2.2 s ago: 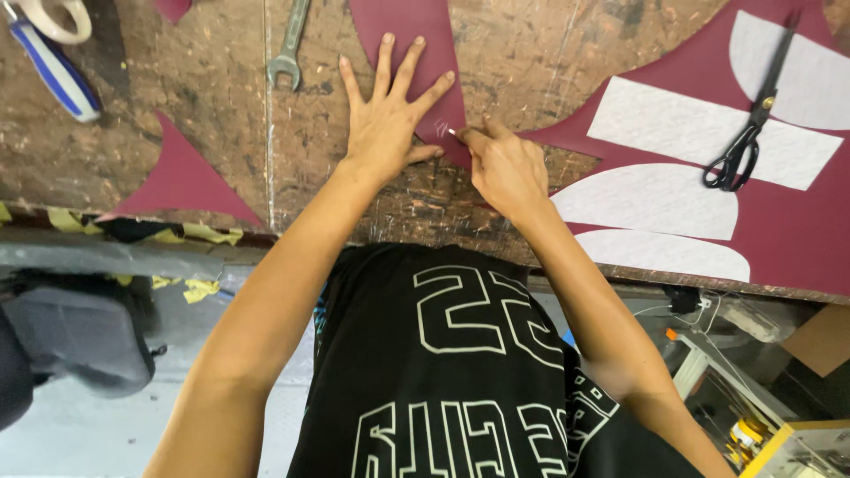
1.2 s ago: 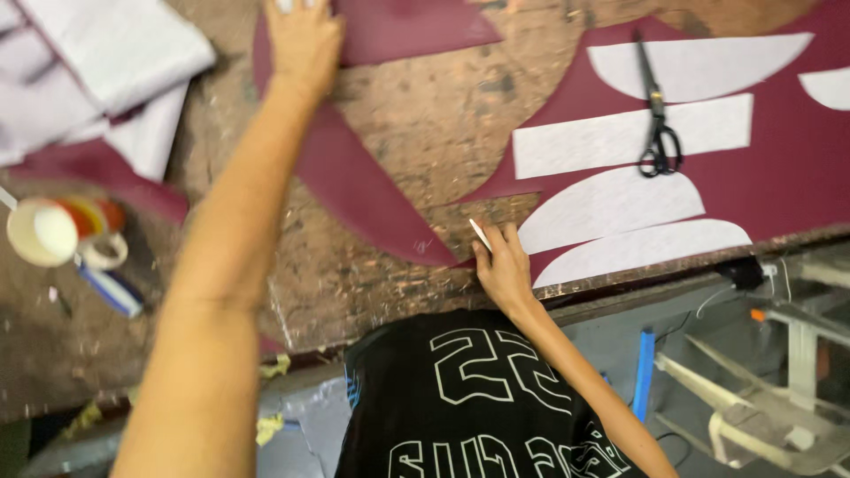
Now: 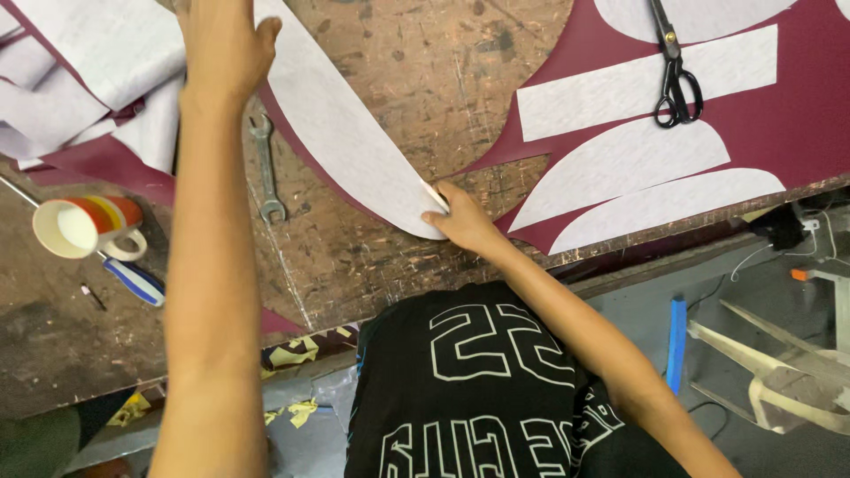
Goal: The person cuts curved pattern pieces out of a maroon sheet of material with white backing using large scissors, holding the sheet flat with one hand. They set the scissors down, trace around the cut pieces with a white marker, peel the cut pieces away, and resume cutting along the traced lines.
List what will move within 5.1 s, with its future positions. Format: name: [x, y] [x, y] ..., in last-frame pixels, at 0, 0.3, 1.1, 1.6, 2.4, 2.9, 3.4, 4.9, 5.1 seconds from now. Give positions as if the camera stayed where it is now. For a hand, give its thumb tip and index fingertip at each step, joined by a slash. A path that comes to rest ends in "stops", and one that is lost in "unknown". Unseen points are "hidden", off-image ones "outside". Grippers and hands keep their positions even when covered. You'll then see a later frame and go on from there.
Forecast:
white marker: [437, 199] [436, 213] [423, 208] [456, 211] [736, 150] [686, 67] [797, 31] [787, 101] [785, 110]
large black-handled scissors: [672, 56] [672, 56] [672, 56] [672, 56] [672, 56] [691, 46] [794, 10] [794, 23] [794, 23]
long curved maroon piece with white backing: [332, 113] [331, 113] [412, 108] [598, 95] outside stops
white half-oval pattern piece: [624, 162] [624, 162] [624, 162] [624, 162] [641, 160] [628, 163] [694, 153] [657, 140] [660, 151]
left hand: [272, 29]/outside [291, 64]/[244, 36] [297, 36]/[279, 8] unknown
right hand: [425, 218]/[435, 202] [430, 227]/[432, 207] [430, 224]/[432, 210] [452, 218]/[451, 208] [711, 166]/[736, 147] [677, 88]/[703, 63] [778, 59]/[795, 27] [771, 114]/[774, 109] [769, 122]/[775, 116]

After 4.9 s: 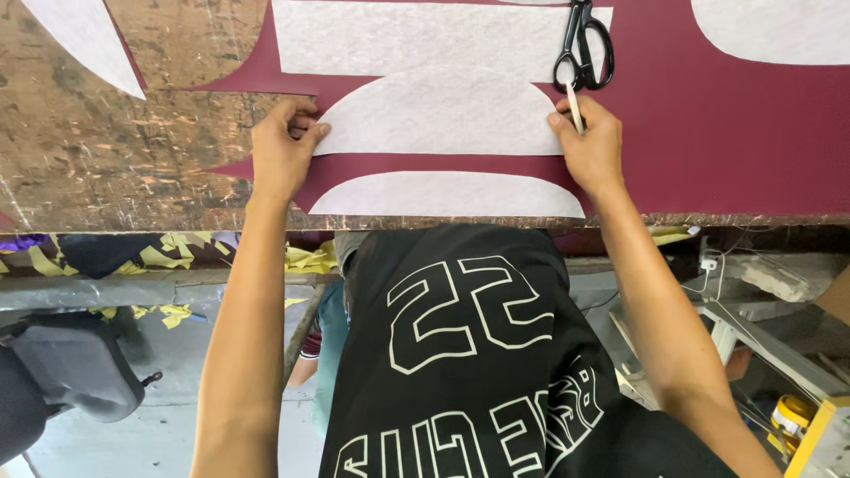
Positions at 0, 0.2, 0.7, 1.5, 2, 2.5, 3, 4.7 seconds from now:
white marker: [574, 108] [564, 117] [566, 114] [580, 218] [597, 233] [755, 150] [849, 124] outside
long curved maroon piece with white backing: [82, 33] [82, 33] [82, 33] [78, 17] [47, 2] [554, 31] outside outside
long curved maroon piece with white backing: hidden hidden hidden hidden outside [448, 10] outside hidden
white half-oval pattern piece: [436, 116] [435, 129] [430, 128] [419, 124] stops
left hand: [326, 130]/[313, 114] [321, 148]/[312, 134] [305, 139]/[299, 131] outside outside unknown
right hand: [554, 118]/[562, 114] [545, 127]/[554, 122] [548, 124]/[560, 122] [570, 211]/[566, 217] [586, 224]/[577, 228] [737, 147]/[724, 148] [828, 121]/[828, 102] outside

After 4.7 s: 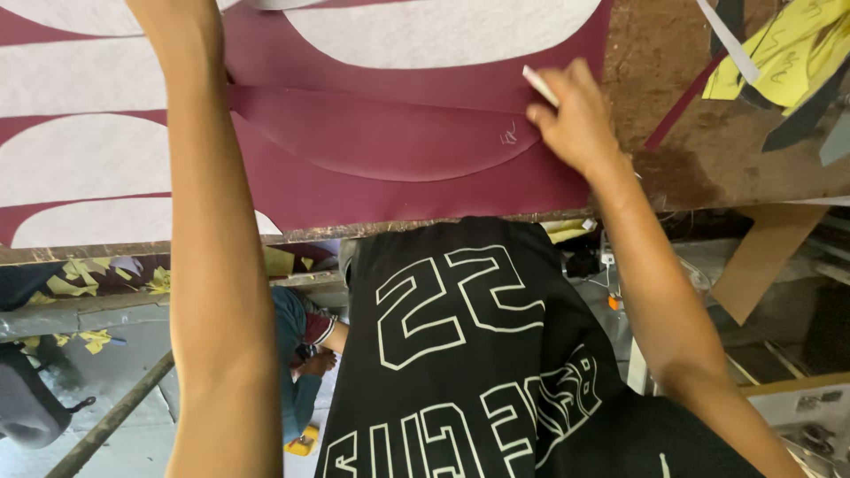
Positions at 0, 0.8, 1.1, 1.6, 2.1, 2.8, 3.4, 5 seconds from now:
white marker: [541, 86] [588, 106] [593, 119] [564, 93] [539, 70] [580, 45] [599, 38] [612, 32]
long curved maroon piece with white backing: [385, 133] [421, 97] [436, 102] [558, 105] [413, 121] [405, 108] stops
right hand: [535, 110]/[542, 80] [573, 117]/[577, 109] [568, 141]/[567, 135] [555, 167]/[583, 92] [528, 92]/[536, 84] [568, 64]/[578, 50] [577, 60]/[589, 54] [592, 39]/[605, 9]

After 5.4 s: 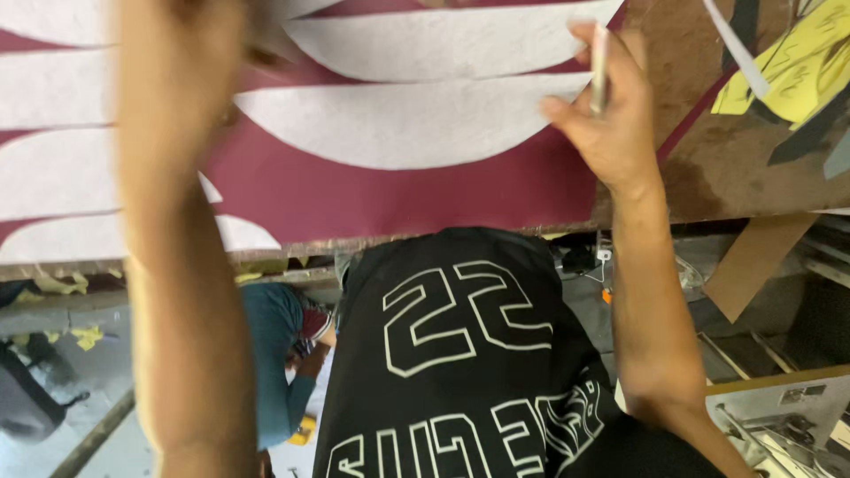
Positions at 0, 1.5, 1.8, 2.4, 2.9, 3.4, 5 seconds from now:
white marker: [599, 69] [577, 213] [593, 196] [555, 170] [544, 197] [559, 195] [580, 97]
long curved maroon piece with white backing: [405, 123] [405, 123] [405, 123] [405, 123] [405, 123] [405, 123] [431, 138]
long curved maroon piece with white backing: [272, 24] [389, 220] [550, 217] [416, 204] [418, 204] stops
left hand: [271, 37]/[276, 8] [499, 239]/[516, 192] [542, 153]/[540, 126] [311, 206]/[283, 189] [298, 214]/[284, 202] [306, 225]/[296, 213] [318, 114]/[312, 104]
right hand: [548, 104]/[574, 45] [593, 229]/[582, 214] [544, 227]/[567, 169] [535, 194]/[546, 177] [534, 211]/[545, 198] [546, 211]/[556, 186] [563, 113]/[579, 104]

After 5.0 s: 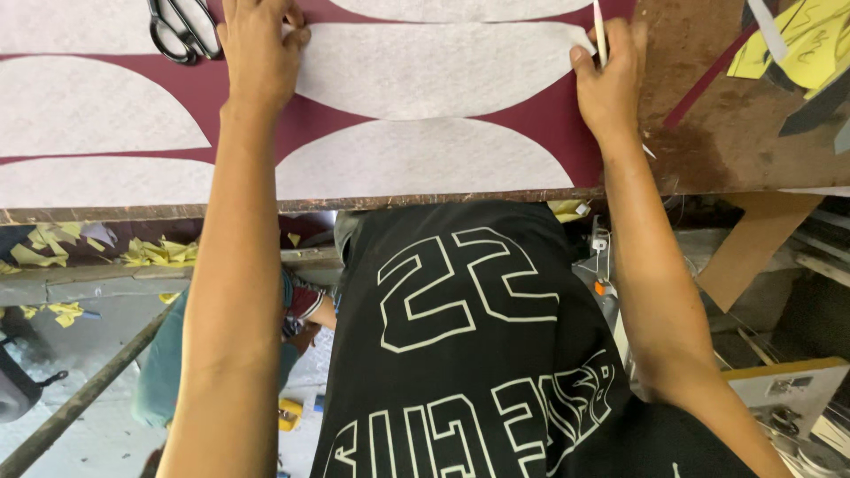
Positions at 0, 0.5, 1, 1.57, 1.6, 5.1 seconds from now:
white marker: [599, 33] [570, 36] [598, 35] [531, 130] [532, 130] [577, 63]
long curved maroon piece with white backing: [432, 69] [406, 70] [414, 64] [410, 70] stops
left hand: [304, 37]/[296, 21] [262, 28]/[260, 21] unknown
right hand: [578, 54]/[597, 42] [553, 56]/[571, 44] [566, 57]/[589, 28] [519, 147]/[526, 133] [521, 145]/[528, 132] [553, 76]/[563, 65]

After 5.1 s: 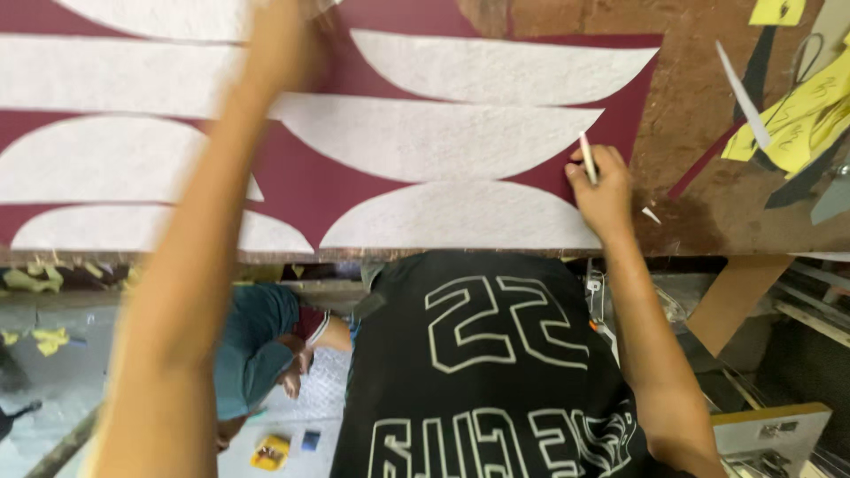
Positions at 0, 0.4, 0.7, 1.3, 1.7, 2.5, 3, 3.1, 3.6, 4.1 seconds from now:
white marker: [587, 158] [565, 149] [523, 205] [457, 142] [511, 136] [549, 124] [561, 131] [561, 131] [563, 131] [568, 132]
long curved maroon piece with white backing: [436, 138] [465, 140] [464, 87] [367, 151] [394, 128] [398, 127] [399, 132] [400, 132] stops
white half-oval pattern piece: [106, 161] [106, 161] [106, 161] [106, 161] [106, 161] [106, 161] [106, 161] [106, 161] [134, 155] [146, 161]
right hand: [568, 166]/[576, 159] [543, 164]/[549, 149] [501, 220]/[510, 210] [447, 186]/[441, 129] [498, 166]/[494, 141] [536, 145]/[548, 137] [547, 155]/[554, 139] [547, 154]/[554, 139] [546, 155]/[551, 138] [553, 156]/[558, 142]

